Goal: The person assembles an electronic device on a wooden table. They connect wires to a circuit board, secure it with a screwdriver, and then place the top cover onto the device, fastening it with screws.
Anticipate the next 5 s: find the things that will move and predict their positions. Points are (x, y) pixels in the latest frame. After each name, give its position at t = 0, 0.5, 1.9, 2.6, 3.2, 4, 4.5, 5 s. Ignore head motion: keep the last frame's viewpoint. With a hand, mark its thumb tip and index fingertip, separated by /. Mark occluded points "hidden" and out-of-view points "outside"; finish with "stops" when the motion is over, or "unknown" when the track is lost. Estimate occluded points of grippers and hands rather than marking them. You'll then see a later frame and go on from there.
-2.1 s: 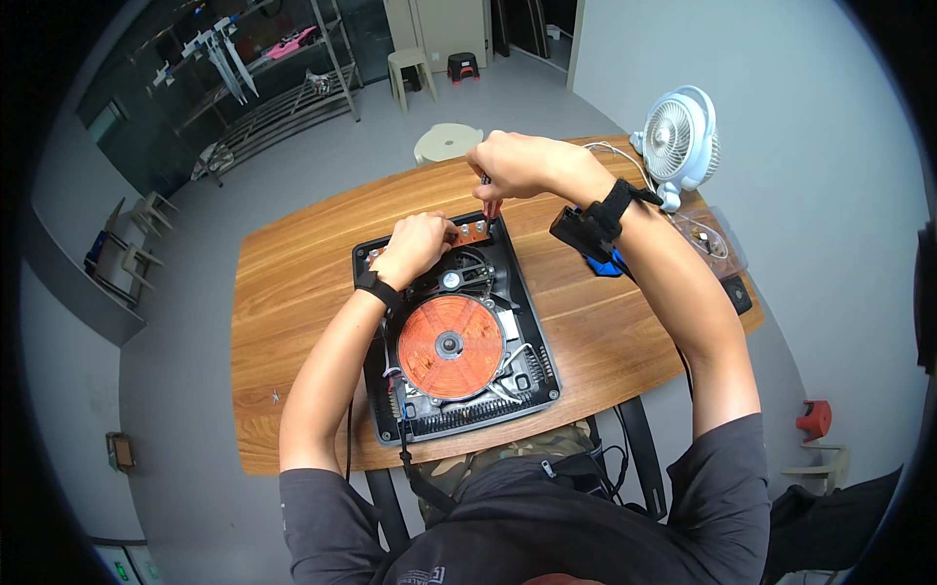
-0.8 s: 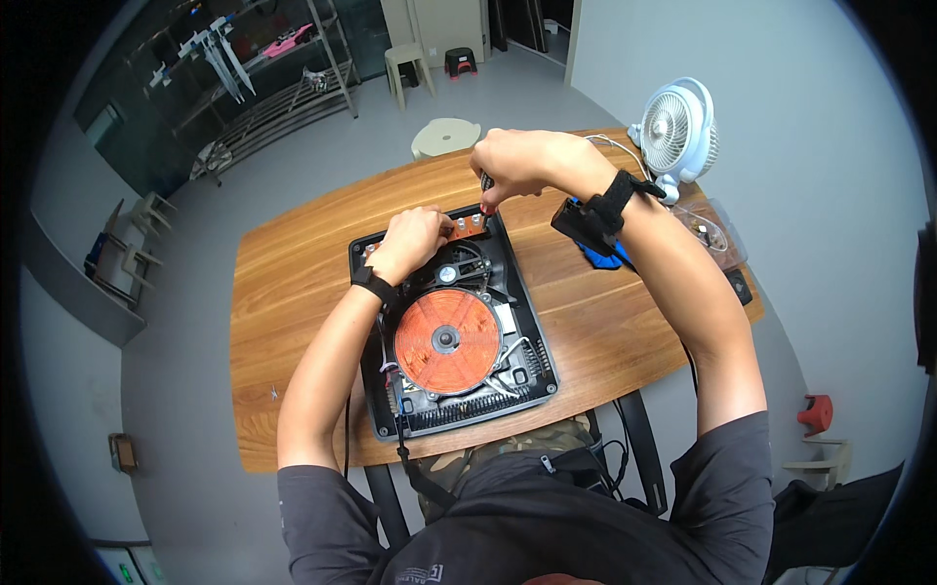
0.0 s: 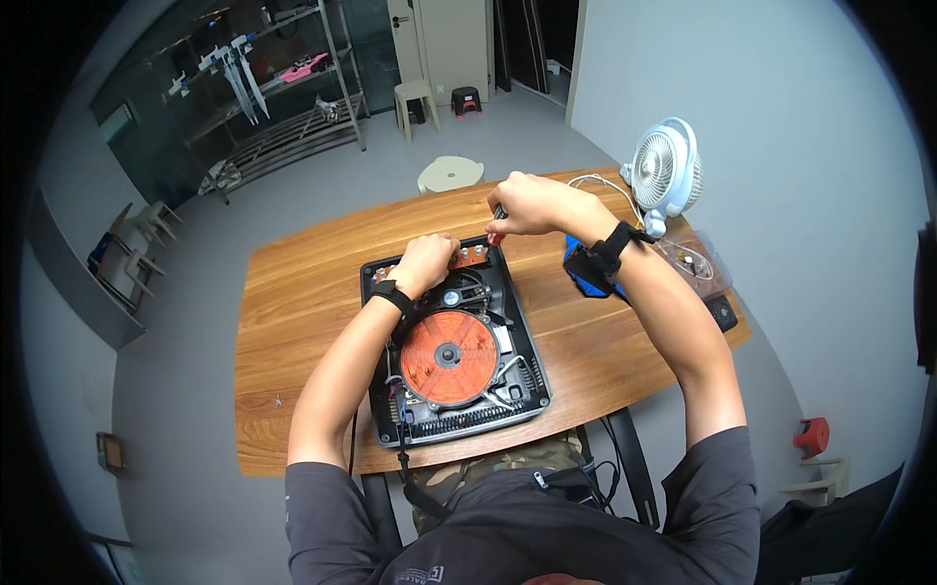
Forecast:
red and white screwdriver: (496, 230) (522, 201) (539, 261) (541, 266) stops
left hand: (446, 264)/(451, 261) (444, 267)/(450, 257) (379, 288)/(376, 268) (379, 286)/(375, 269) (371, 281)/(366, 267) (378, 352)/(367, 366) (377, 347)/(367, 364) (323, 367)/(319, 376)
right hand: (492, 231)/(500, 213) (521, 196)/(535, 185) (543, 274)/(556, 263) (541, 284)/(556, 268) (544, 265)/(565, 260) (526, 321)/(550, 331) (526, 317)/(544, 325) (523, 316)/(540, 326)

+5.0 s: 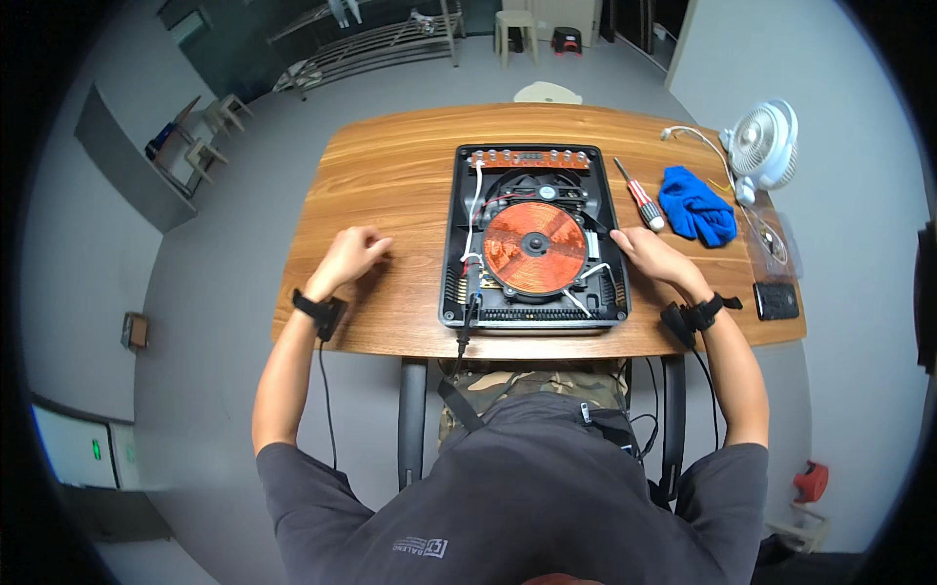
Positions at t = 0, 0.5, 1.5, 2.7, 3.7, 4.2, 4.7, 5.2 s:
left hand: (393, 240)/(385, 250) (452, 235)/(438, 244) (463, 230)/(445, 239) (466, 345)/(456, 355) (472, 326)/(474, 342) (467, 322)/(475, 345) (469, 341)/(477, 362) (470, 357)/(471, 373)
right hand: (611, 233)/(623, 250) (607, 234)/(622, 252) (618, 229)/(632, 250) (478, 292)/(472, 289) (478, 278)/(464, 271) (484, 273)/(469, 266) (483, 286)/(474, 285) (483, 290)/(460, 281)

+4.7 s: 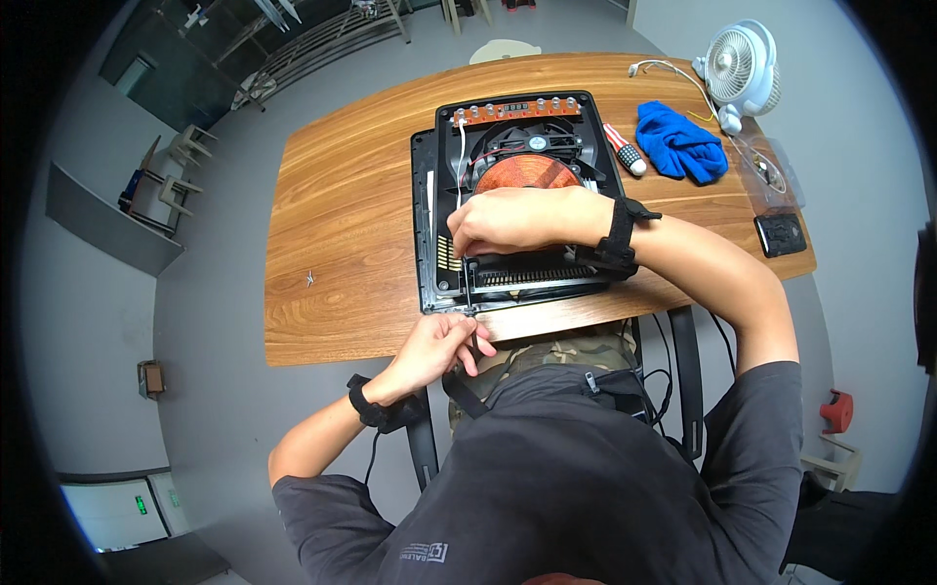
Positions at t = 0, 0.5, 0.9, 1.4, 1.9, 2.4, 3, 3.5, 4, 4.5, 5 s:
black induction cooker housing: (527, 186) (527, 186) (527, 186) (527, 186) (527, 186) (527, 186) (529, 191) (530, 184) (532, 180) (485, 149) (355, 171)
left hand: (472, 318)/(485, 339) (477, 335)/(480, 351) (484, 339)/(484, 345) (472, 324)/(460, 325) (478, 321)/(459, 328) (458, 250)/(448, 253) (584, 166)/(553, 159) (618, 172)/(599, 163) (622, 166)/(602, 160) (501, 65)/(493, 92) (298, 111)/(301, 139)
right hand: (476, 258)/(467, 258) (477, 262)/(452, 257) (482, 263)/(454, 262) (479, 267)/(458, 265) (479, 266)/(459, 263) (524, 187)/(507, 183) (618, 185)/(615, 185) (625, 191)/(624, 195) (642, 191)/(646, 194) (569, 160)/(565, 168) (432, 173)/(457, 192)

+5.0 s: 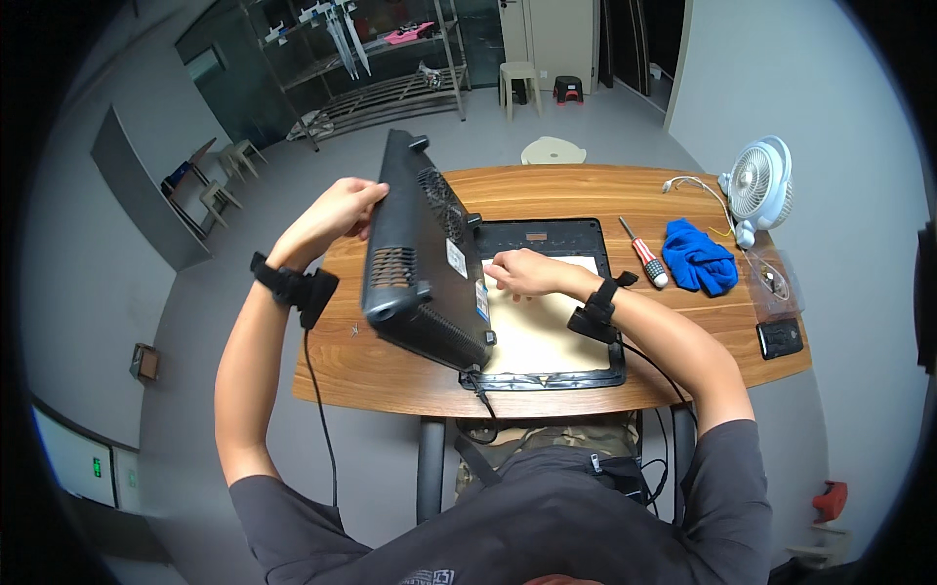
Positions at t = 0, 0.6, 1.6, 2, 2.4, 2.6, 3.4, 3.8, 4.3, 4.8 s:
black induction cooker housing: (429, 254) (397, 296) (413, 297) (475, 284) (557, 294) (554, 297) stops
left hand: (386, 185)/(383, 211) (350, 272)/(328, 297) (355, 272)/(344, 310) (411, 251)/(391, 288) (498, 255)/(472, 287) (497, 262)/(468, 294) (492, 276)/(468, 292) (489, 278)/(469, 288) (492, 294)/(468, 285) (491, 294)/(471, 284)
right hand: (484, 264)/(500, 284) (453, 270)/(470, 302) (454, 273)/(476, 285) (525, 258)/(549, 275) (609, 276)/(622, 289) (607, 277)/(619, 292) (599, 282)/(614, 295) (599, 279)/(614, 292) (596, 281)/(612, 291) (593, 283)/(606, 292)

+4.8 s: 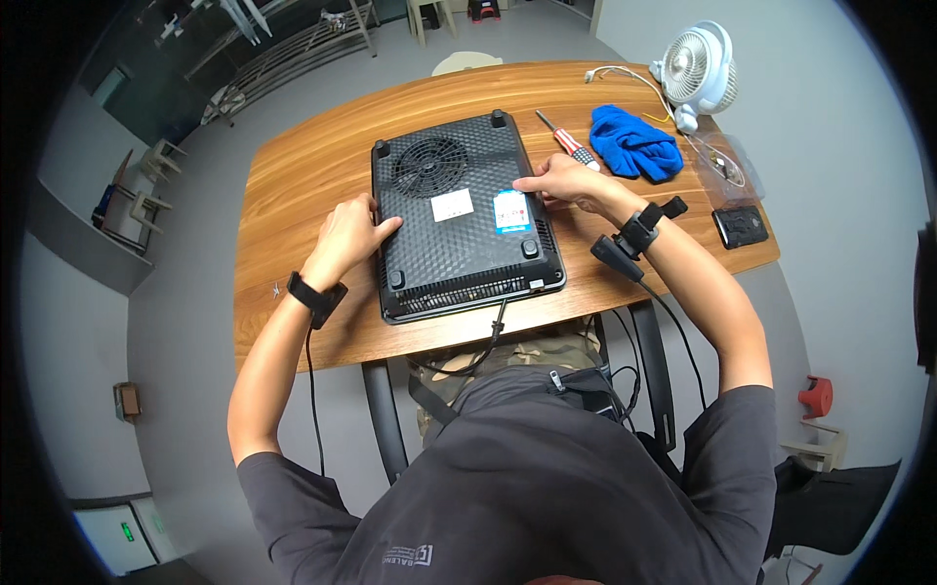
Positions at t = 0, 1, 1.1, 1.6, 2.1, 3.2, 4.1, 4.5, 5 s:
left hand: (398, 220)/(376, 214) (505, 340)/(510, 319) (513, 337)/(518, 317) (537, 335)/(536, 315) (478, 234)/(474, 220) (440, 224)/(433, 175) (445, 216)/(436, 170) (442, 218)/(435, 170) (432, 215)/(428, 172)
right hand: (511, 185)/(529, 193) (506, 184)/(520, 187) (505, 184)/(520, 188) (502, 187)/(520, 191) (506, 191)/(528, 193) (487, 191)/(502, 147) (492, 179)/(503, 138) (486, 176)/(499, 136) (476, 178)/(490, 139)

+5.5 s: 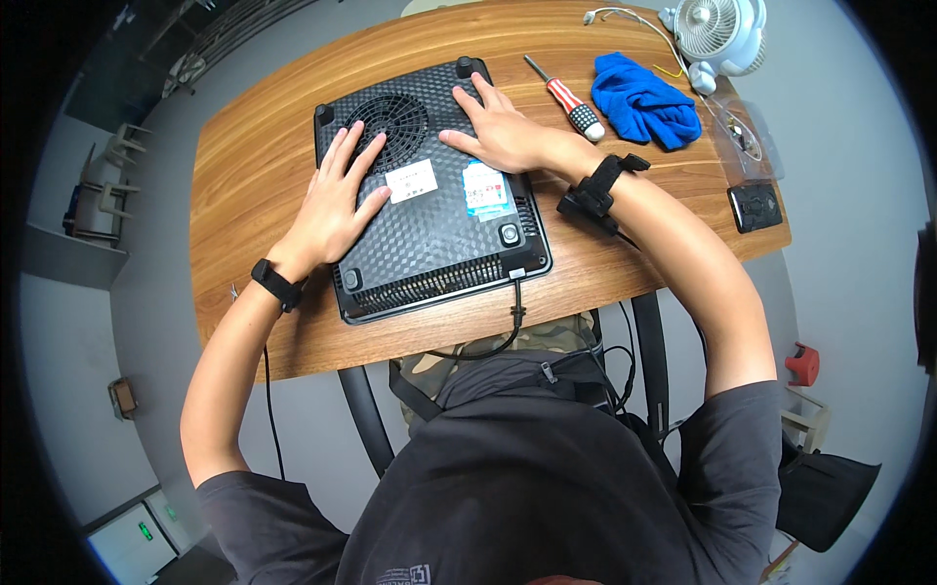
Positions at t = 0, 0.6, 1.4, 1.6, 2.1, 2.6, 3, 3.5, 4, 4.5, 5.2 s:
red and white screwdriver: (565, 98) (565, 98) (565, 98) (565, 98) (565, 98) (565, 98) (565, 98) (565, 98) (565, 98) (561, 95) (498, 116)

